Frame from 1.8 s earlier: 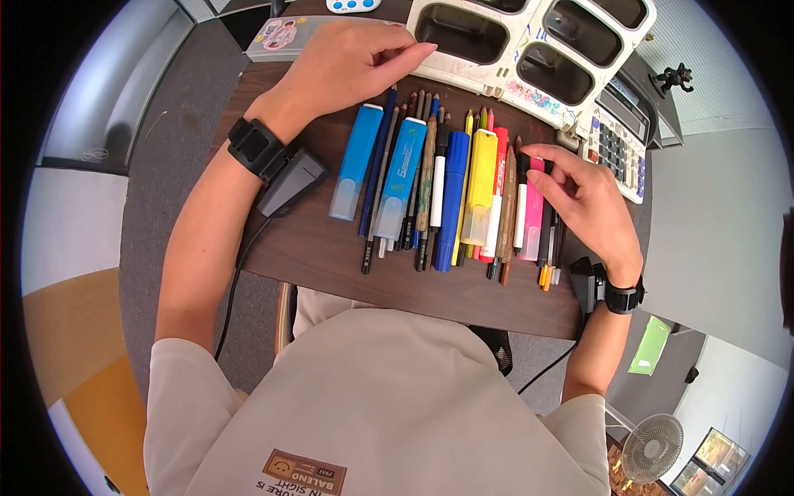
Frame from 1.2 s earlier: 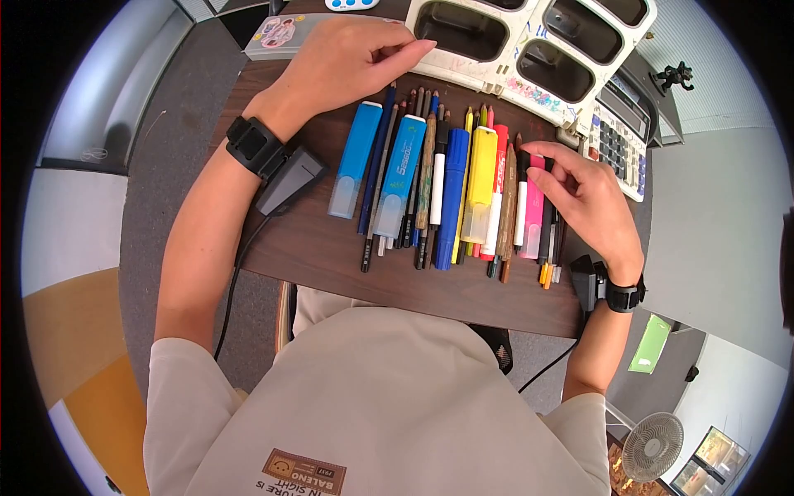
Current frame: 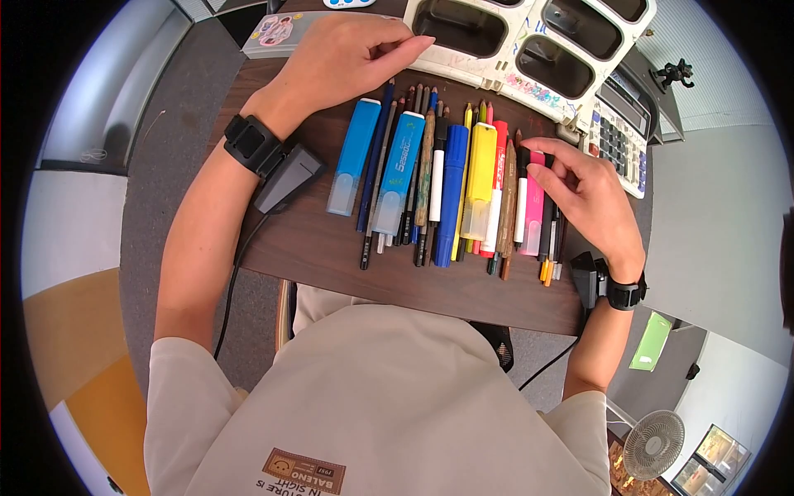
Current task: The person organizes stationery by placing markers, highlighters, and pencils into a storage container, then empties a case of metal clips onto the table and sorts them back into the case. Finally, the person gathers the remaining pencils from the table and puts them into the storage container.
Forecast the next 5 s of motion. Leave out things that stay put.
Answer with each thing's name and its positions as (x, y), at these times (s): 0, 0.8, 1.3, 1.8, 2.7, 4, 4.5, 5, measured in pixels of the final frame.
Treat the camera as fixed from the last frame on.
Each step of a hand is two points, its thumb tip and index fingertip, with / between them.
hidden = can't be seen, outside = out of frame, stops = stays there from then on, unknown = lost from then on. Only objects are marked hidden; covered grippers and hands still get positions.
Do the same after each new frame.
left hand: (422, 53)/(406, 48) (422, 52)/(404, 49) (420, 53)/(403, 51) (420, 54)/(402, 51) (421, 55)/(404, 52) (418, 56)/(403, 53) (420, 55)/(405, 53) (420, 47)/(390, 55)

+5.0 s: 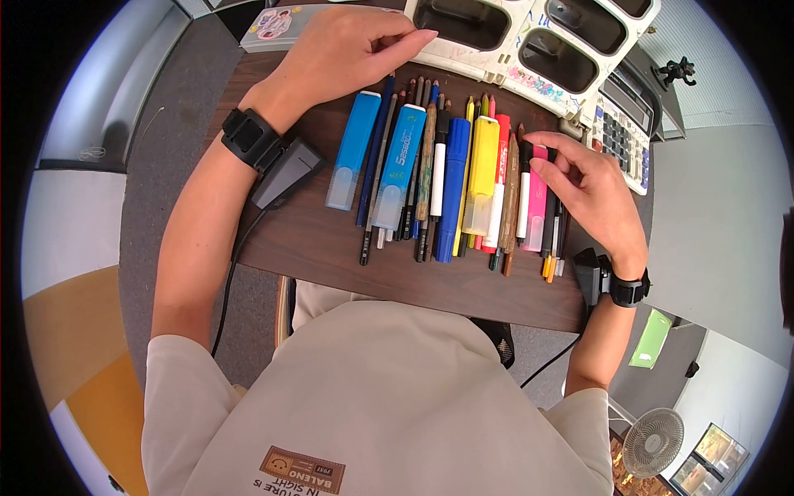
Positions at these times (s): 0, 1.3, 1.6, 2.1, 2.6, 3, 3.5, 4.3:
yellow highlighter: (481, 175) (481, 175) (481, 172) (579, 54) (563, 21) (567, 19) stops
light blue highlighter with lettering: (398, 166) (398, 166) (398, 166) (398, 166) (398, 166) (398, 166) (398, 166) (402, 148)
right hand: (538, 167)/(533, 140) (482, 240)/(492, 191) (485, 237)/(495, 191) (588, 97)/(597, 64) (587, 38)/(592, 26) (593, 39)/(590, 23) (583, 79)/(584, 63) (406, 228)/(421, 194)

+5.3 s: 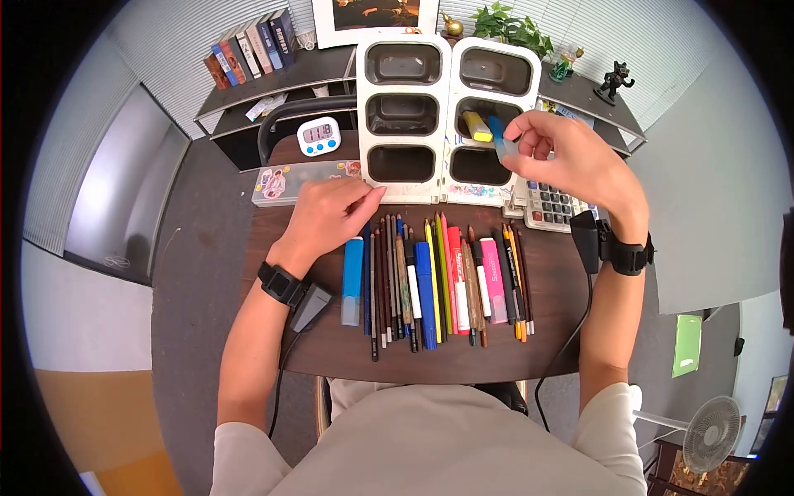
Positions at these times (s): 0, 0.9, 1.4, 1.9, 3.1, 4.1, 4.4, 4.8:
light blue highlighter: (352, 281) (352, 281) (357, 276) (484, 170) (489, 119) stops
right hand: (513, 161)/(516, 143) (368, 323)/(356, 303) (372, 325)/(364, 308) (504, 232)/(495, 181) (507, 129)/(508, 111) (502, 126)/(510, 116) stops

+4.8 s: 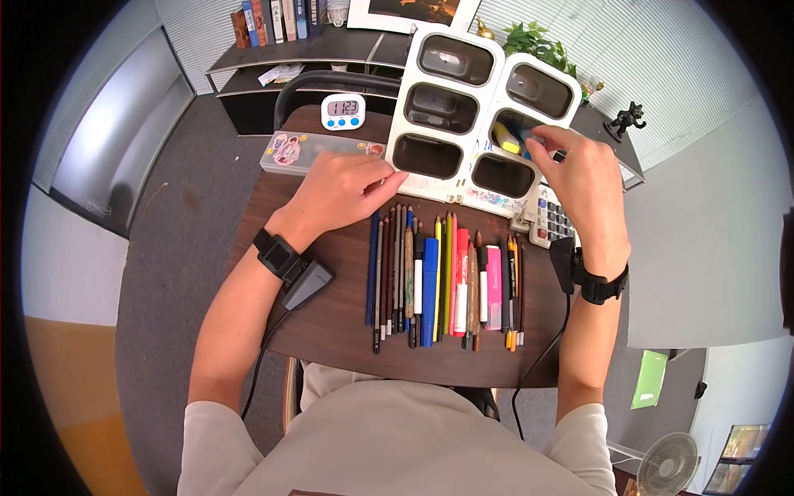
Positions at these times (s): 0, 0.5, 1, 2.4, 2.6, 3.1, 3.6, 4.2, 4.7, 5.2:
pink highlighter: (494, 288) (494, 288) (494, 288) (464, 240) (523, 180) (517, 134) stops
left hand: (400, 177)/(378, 185) (400, 177)/(378, 185) (401, 176)/(378, 184) (435, 236)/(455, 208) (436, 223)/(454, 185) (434, 224)/(442, 196) (431, 223)/(434, 204) (417, 208)/(398, 204) (417, 231)/(374, 235) (417, 227)/(372, 232)
right hand: (534, 142)/(538, 135) (530, 141)/(537, 127) (526, 157)/(527, 143) (489, 266)/(489, 244) (549, 213)/(557, 192) (529, 150)/(532, 133) (556, 158)/(552, 138) (554, 223)/(555, 219) (513, 294)/(522, 294) (435, 357)/(432, 351)

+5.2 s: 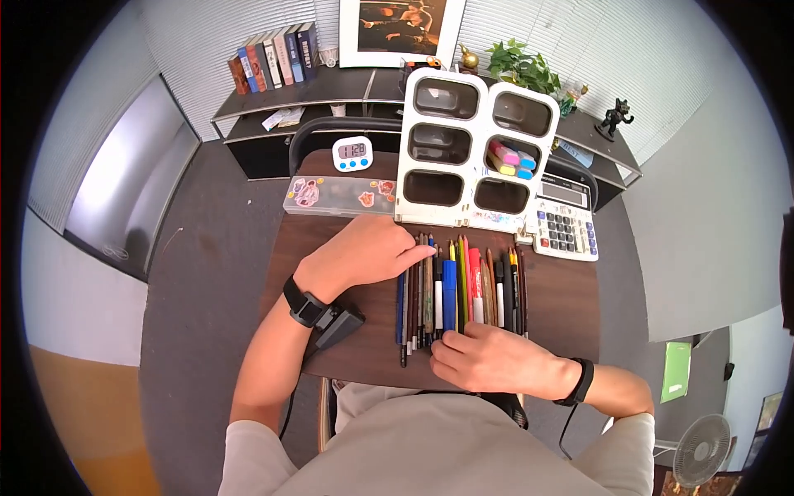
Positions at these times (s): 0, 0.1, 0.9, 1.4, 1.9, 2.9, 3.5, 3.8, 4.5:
dark blue marker: (449, 304) (449, 305) (473, 219) (446, 152) stops
red and white marker: (478, 296) (478, 296) (478, 296) (478, 296) (478, 296) (478, 300) (477, 272) (433, 166) (436, 153)
left hand: (431, 251)/(392, 260) (433, 256)/(393, 264) (433, 259)/(390, 292) (432, 256)/(387, 282) (437, 258)/(394, 290) (444, 259)/(405, 281) (442, 265)/(398, 289) stops
right hand: (460, 364)/(457, 359) (460, 371)/(458, 365) (493, 289)/(473, 277) (454, 180)/(446, 165) (500, 324)/(484, 313) (495, 350)/(492, 342) (502, 320)/(486, 305) (444, 191)/(435, 170) (520, 299)/(514, 281)

